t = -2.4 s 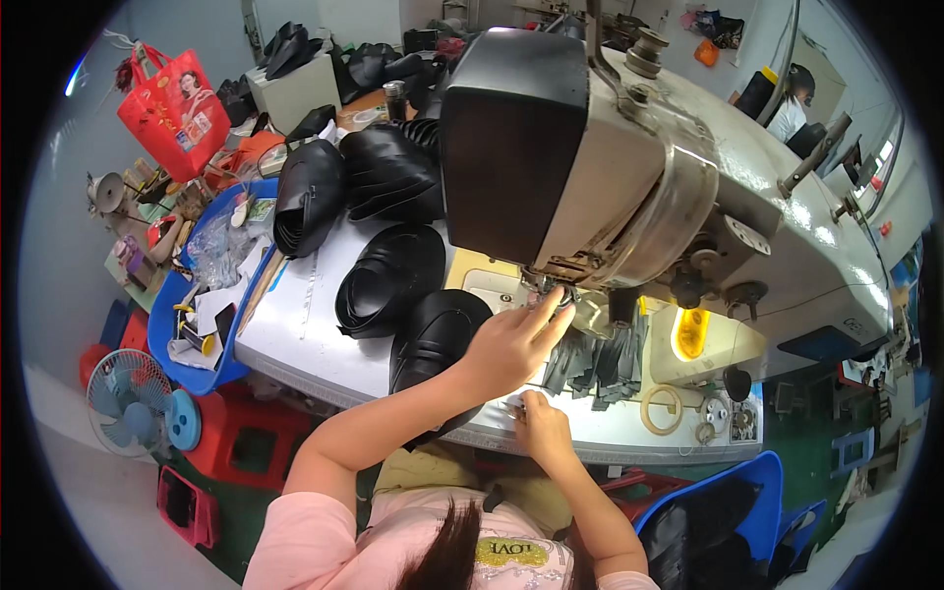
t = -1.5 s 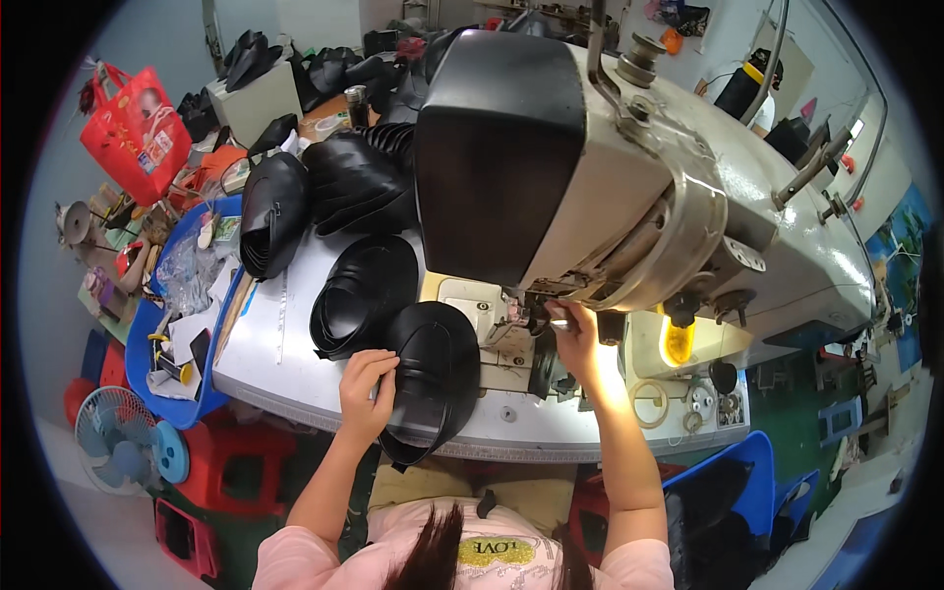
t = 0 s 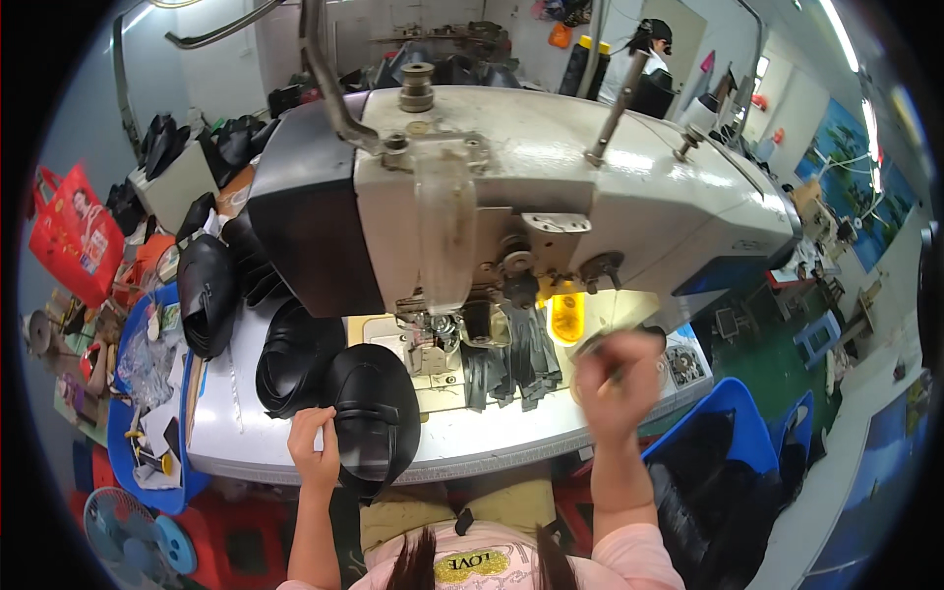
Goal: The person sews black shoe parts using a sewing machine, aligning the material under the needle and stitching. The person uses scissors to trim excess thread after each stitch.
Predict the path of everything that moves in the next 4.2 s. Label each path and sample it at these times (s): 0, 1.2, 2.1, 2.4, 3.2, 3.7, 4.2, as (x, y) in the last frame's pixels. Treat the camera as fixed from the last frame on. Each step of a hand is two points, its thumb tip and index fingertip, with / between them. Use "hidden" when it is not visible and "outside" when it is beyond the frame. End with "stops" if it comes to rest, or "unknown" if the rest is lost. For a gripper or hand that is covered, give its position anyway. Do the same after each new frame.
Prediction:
black leather shoe upper with strap: (373, 413) (377, 412) (377, 416) (379, 416) (374, 418) (366, 417) (342, 403)
small yellow-handled thread scissors: (609, 383) hidden (645, 331) (661, 327) (527, 334) (470, 335) (500, 350)
left hand: (329, 420)/(333, 413) (366, 443)/(379, 422) (350, 436)/(339, 380) (354, 434)/(342, 378) (374, 428)/(358, 387) (361, 400)/(351, 380) (407, 383)/(405, 357)
right hand: (561, 357)/(586, 348) (610, 311)/(609, 299) (614, 291)/(615, 295) (630, 294)/(628, 299) (650, 287)/(647, 289) (458, 334)/(449, 317) (467, 344)/(470, 342)

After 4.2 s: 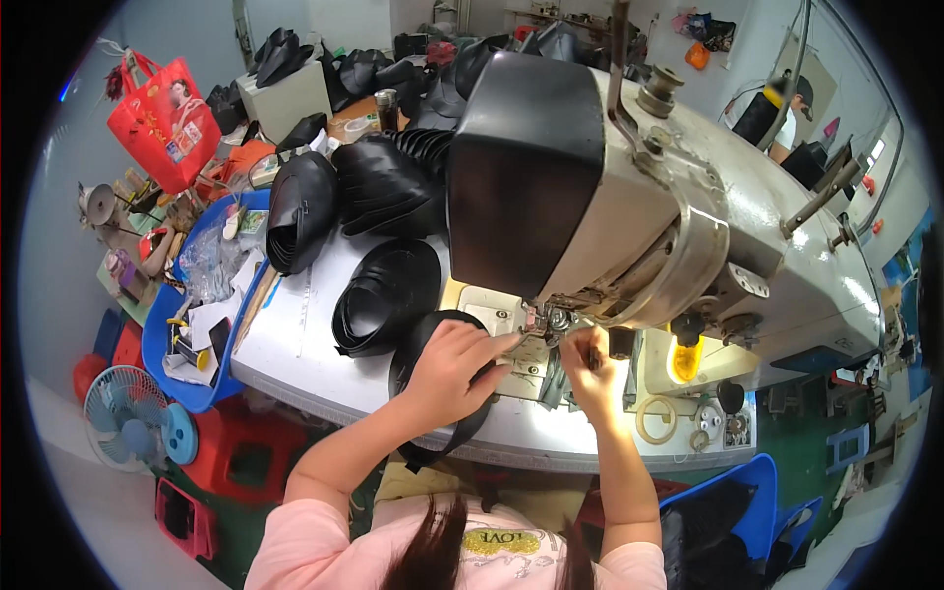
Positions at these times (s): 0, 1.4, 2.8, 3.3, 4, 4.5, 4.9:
black leather shoe upper with strap: (432, 381) (432, 381) (432, 381) (432, 381) (432, 381) (452, 379) (477, 394)
small yellow-handled thread scissors: (593, 357) hidden hidden hidden hidden (527, 412) (542, 408)
left hand: (498, 364)/(506, 339) (512, 355)/(521, 339) (524, 384)/(523, 379) (529, 410)/(529, 406) (504, 435)/(508, 428) (438, 400)/(453, 386) (458, 438)/(460, 418)
right hand: (564, 341)/(567, 339) (569, 326)/(566, 334) (844, 363)/(843, 358) (673, 385)/(662, 384) (577, 388)/(581, 359) (503, 414)/(505, 404) (505, 422)/(498, 397)

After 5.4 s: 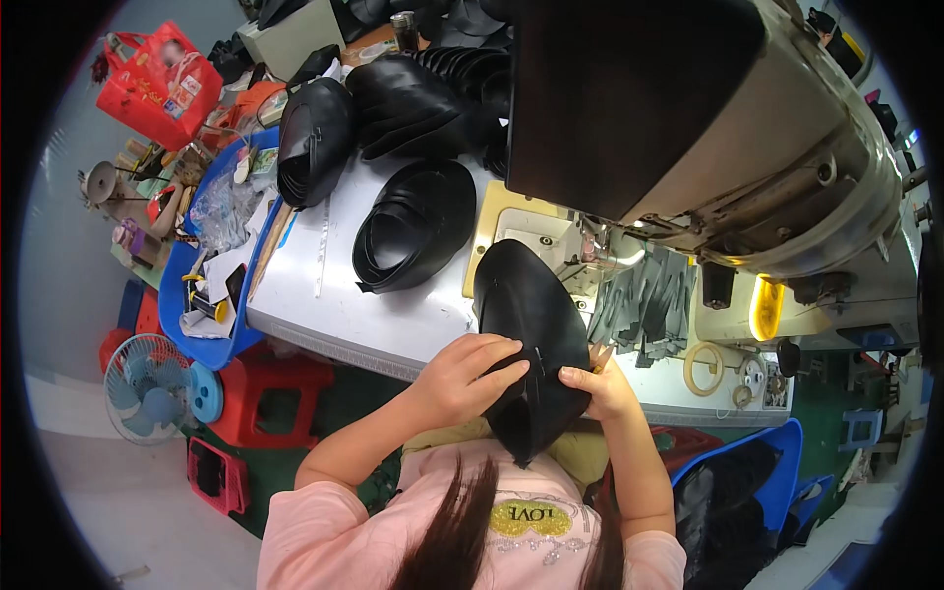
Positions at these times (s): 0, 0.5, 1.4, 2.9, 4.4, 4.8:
left hand: (503, 375)/(523, 364) (505, 387)/(532, 372) (483, 356)/(479, 315) (522, 381)/(542, 365) (470, 349)/(499, 330) (478, 337)/(490, 315)
right hand: (559, 375)/(550, 350) (565, 377)/(557, 353) (576, 391)/(569, 346) (567, 361)/(565, 330) (591, 381)/(585, 336) (589, 369)/(586, 324)

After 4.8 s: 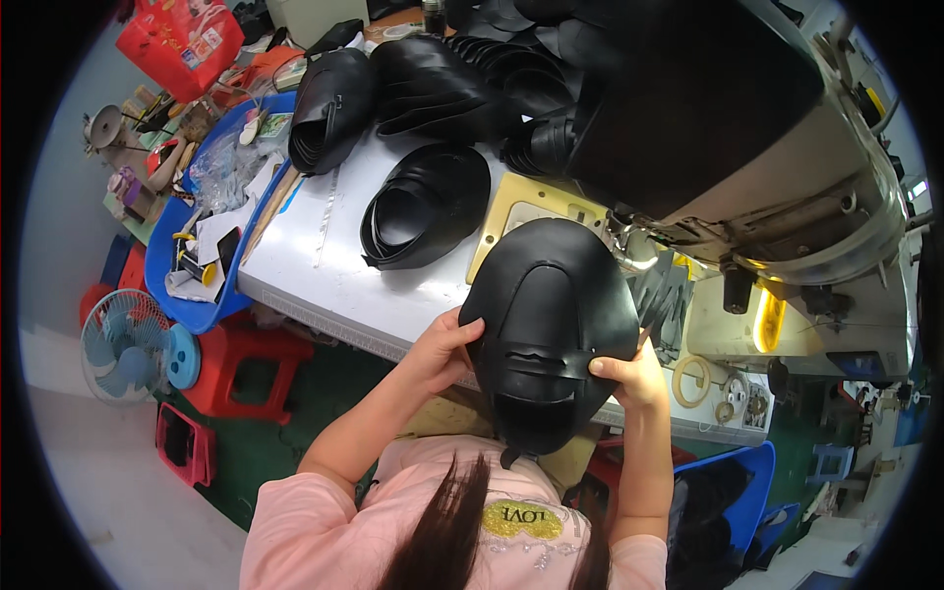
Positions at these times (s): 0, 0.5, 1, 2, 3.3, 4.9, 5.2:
black leather shoe upper with strap: (547, 330) (563, 315) (589, 304) (585, 312) (600, 299) (603, 302) (603, 307)
left hand: (481, 326)/(494, 306) (543, 369)/(567, 354) (564, 282)/(582, 274) (586, 268)/(599, 259) (571, 243)/(583, 243) (578, 243)/(590, 244) (583, 256)/(596, 259)
right hand: (591, 368)/(590, 325) (577, 350)/(582, 314) (614, 310)/(613, 314) (613, 290)/(640, 300) (674, 350)/(673, 347) (767, 396)/(768, 384) (779, 396)/(781, 384)

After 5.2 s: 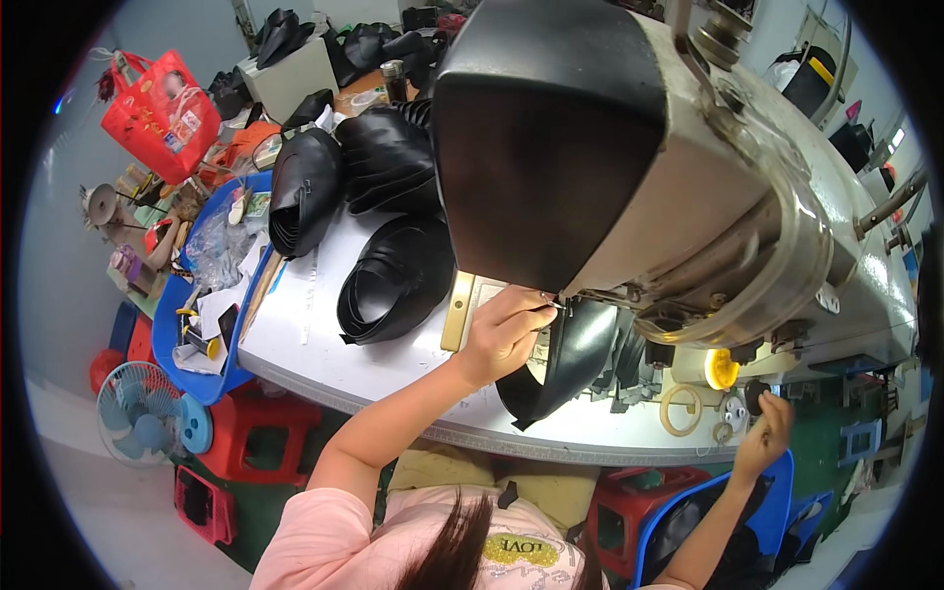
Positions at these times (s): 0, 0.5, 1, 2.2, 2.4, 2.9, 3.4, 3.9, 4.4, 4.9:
black leather shoe upper with strap: (563, 358) (566, 358) (563, 358) (493, 362) (491, 361) (432, 396) (439, 400) (441, 404) stops
small yellow-handled thread scissors: hidden hidden hidden (548, 385) (548, 385) (518, 373) (508, 368) (502, 378) (517, 388) (530, 378)
left hand: (539, 312)/(550, 314) (534, 315)/(553, 311) (537, 311)/(548, 312) (479, 401)/(494, 385) (482, 399)/(491, 384) (458, 364)/(477, 351) (447, 346)/(480, 354) (456, 356)/(479, 355) (471, 386)/(485, 361) (458, 351)/(480, 356)
right hand: (775, 409)/(774, 396) (894, 365)/(892, 360) (886, 406)/(884, 395) (531, 390)/(555, 378) (539, 389)/(559, 382) (512, 384)/(529, 372) (499, 374)/(517, 360) (495, 384)/(515, 371) (511, 393)/(526, 387) (516, 380)/(536, 372)

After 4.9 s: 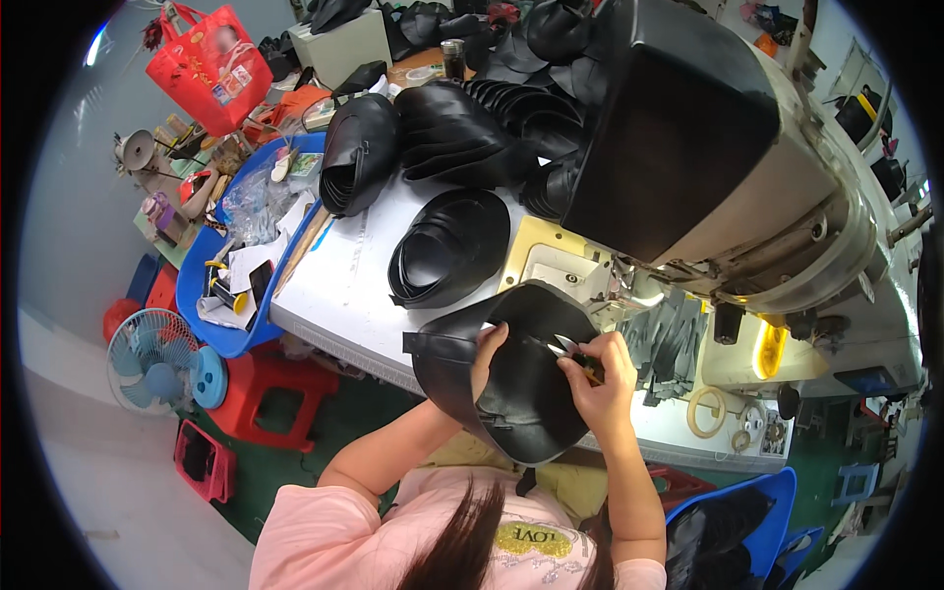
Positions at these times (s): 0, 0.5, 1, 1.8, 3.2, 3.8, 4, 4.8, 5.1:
black leather shoe upper with strap: (509, 372) (514, 336) (539, 371) (436, 244) (491, 239) stops
black leather shoe upper: (358, 150) (358, 150) (358, 150) (358, 150) (439, 293) (550, 350) (550, 345) (568, 360) (559, 354)
small yellow-handled thread scissors: (577, 357) (604, 364) (617, 372) (609, 367) hidden (600, 396) (599, 393) hidden hidden
black leather strap: hidden hidden hidden hidden (634, 353) (547, 397) (539, 412) (519, 416) (502, 415)
left hand: (511, 323)/(531, 331) (512, 400)/(521, 375) (471, 364)/(497, 359) (395, 216)/(402, 202) (401, 310)/(408, 298) (550, 369)/(553, 383) (551, 371)/(552, 383) (562, 388)/(570, 374) (557, 376)/(561, 362)
right hand: (562, 359)/(584, 351) (606, 357)/(572, 345) (591, 384)/(577, 357) (590, 367)/(587, 373) (649, 382)/(655, 388) (574, 387)/(578, 393) (574, 379)/(580, 385) (615, 394)/(621, 370) (574, 384)/(578, 359)

